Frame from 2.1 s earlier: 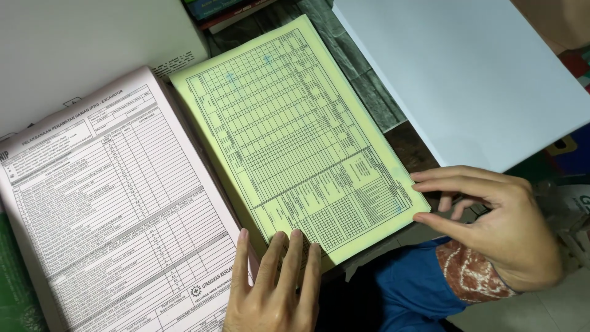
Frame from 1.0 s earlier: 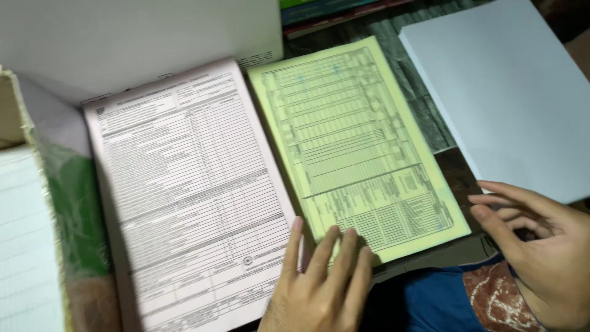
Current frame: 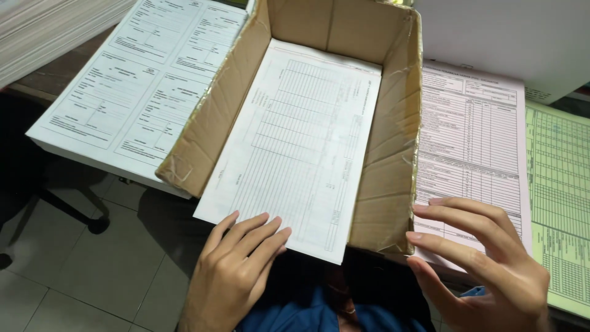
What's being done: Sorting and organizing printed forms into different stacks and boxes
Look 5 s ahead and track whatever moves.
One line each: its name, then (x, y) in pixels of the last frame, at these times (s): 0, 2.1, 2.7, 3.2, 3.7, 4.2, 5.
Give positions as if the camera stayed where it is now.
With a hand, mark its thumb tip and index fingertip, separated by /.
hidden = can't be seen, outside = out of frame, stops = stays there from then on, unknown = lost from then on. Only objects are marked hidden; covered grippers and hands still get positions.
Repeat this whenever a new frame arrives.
white form with lined table: (295, 148) (158, 26) (167, 79) (169, 95) (166, 95) (153, 88) (153, 88)
pink receipt form with two tables: hidden (288, 124) (288, 124) (288, 124) (288, 124) (288, 124) (281, 134)
left hand: (276, 247)/(288, 231) outside (5, 95)/outside (36, 118)/(6, 97) (39, 118)/(19, 103) (187, 203)/(197, 174) (269, 218)/(282, 200)
right hand: (409, 250)/(411, 235) outside outside outside (187, 3)/outside outside (390, 118)/(319, 111)

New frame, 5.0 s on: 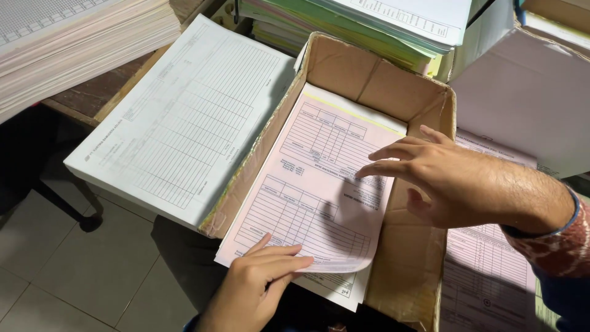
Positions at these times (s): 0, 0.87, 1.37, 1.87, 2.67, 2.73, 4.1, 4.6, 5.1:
pink receipt form with two tables: (309, 184) (358, 238) outside (554, 300) (485, 247) (483, 247) (481, 239) stops
yellow form with flower logo: hidden (291, 164) (291, 164) (291, 164) (291, 164) (291, 164) (291, 164) (291, 164) (329, 206)
left hand: (294, 272)/(310, 258) outside (469, 277)/(484, 278) (508, 213)/(476, 210) (483, 193)/(491, 182) (464, 211)/(474, 202) outside/(557, 326) (319, 312)/(331, 262) (329, 331)/(327, 311)
right hand: (422, 194)/(355, 177) (443, 172)/(437, 159) unknown

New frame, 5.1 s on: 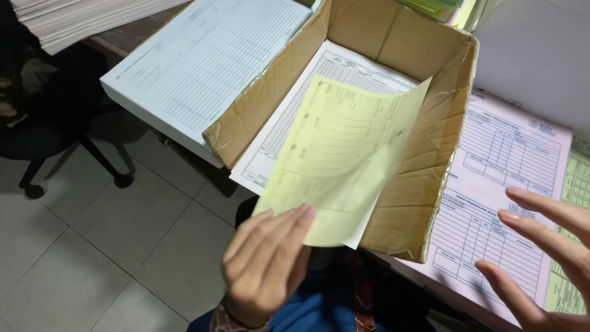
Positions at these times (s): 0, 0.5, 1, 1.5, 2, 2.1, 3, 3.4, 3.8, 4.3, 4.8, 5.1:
yellow form with flower logo: (336, 161) (485, 219) outside outside outside outside outside outside hidden hidden hidden hidden
white form with dense grid: (295, 120) (295, 120) (295, 120) (295, 120) (295, 120) (295, 120) (295, 120) (295, 120) (304, 147) (298, 152) (247, 209) (227, 132)
left hand: (309, 237)/(310, 217) (445, 331)/(456, 303) outside outside outside outside outside (285, 232)/(301, 192) (262, 208)/(278, 198) (277, 216)/(288, 204) (215, 282)/(240, 275) (151, 255)/(161, 200)

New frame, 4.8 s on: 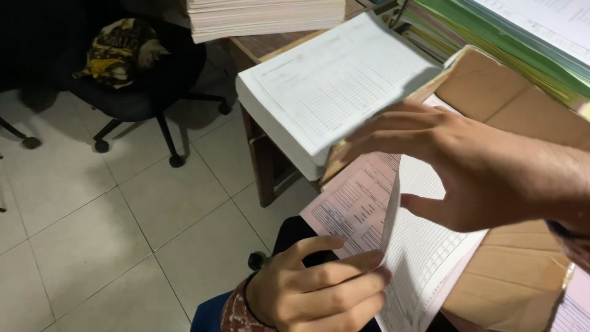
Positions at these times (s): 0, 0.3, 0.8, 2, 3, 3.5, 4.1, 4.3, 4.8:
white form with dense grid: (424, 235) (378, 157) (356, 93) (344, 108) (340, 111) (345, 110) (337, 109) (332, 107) (332, 94)
left hand: (369, 297)/(377, 297) (287, 247)/(281, 195) (276, 117)/(260, 78) (278, 128)/(307, 57) (375, 18)/outside (379, 30)/(376, 11) (350, 79)/(375, 13) (257, 154)/(325, 80) (270, 140)/(320, 92)
right hand: (392, 201)/(354, 169) (347, 100)/(356, 102) outside (428, 68)/(425, 34) (412, 69)/(409, 76) (411, 69)/(408, 56) (407, 56)/(417, 32) (408, 55)/(418, 35) (410, 53)/(420, 33)

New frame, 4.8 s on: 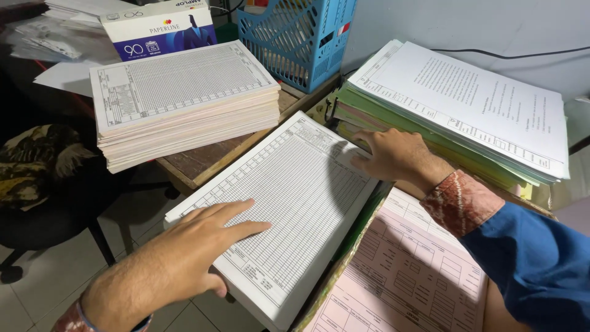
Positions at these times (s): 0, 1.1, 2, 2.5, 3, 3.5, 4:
white form with dense grid: (281, 212) (291, 191) stops
pink docket form: (406, 277) (388, 322) outside outside outside outside outside
left hand: (217, 294)/(267, 224) outside outside unknown
right hand: (352, 161)/(356, 136) outside/(482, 301) outside unknown

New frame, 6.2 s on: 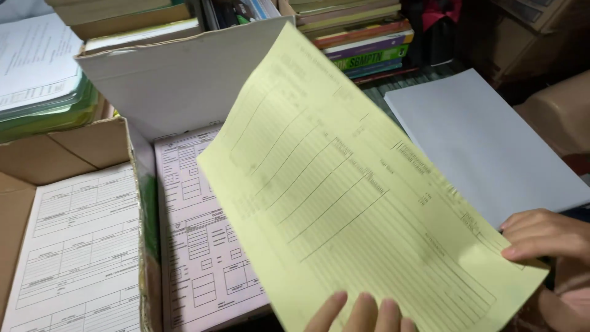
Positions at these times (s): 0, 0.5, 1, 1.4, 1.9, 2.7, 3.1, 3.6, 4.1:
yellow form with lined table: (355, 198) (382, 165) (357, 185) (352, 182) (349, 182) (349, 190) stops
right hand: (507, 290)/(509, 254) (513, 225)/(492, 213) (438, 203)/(432, 177) (428, 198)/(420, 177) (441, 156)/(422, 138) (370, 115)/(350, 107) (372, 109)/(345, 101) (356, 112)/(347, 91) (272, 127)/(252, 123)

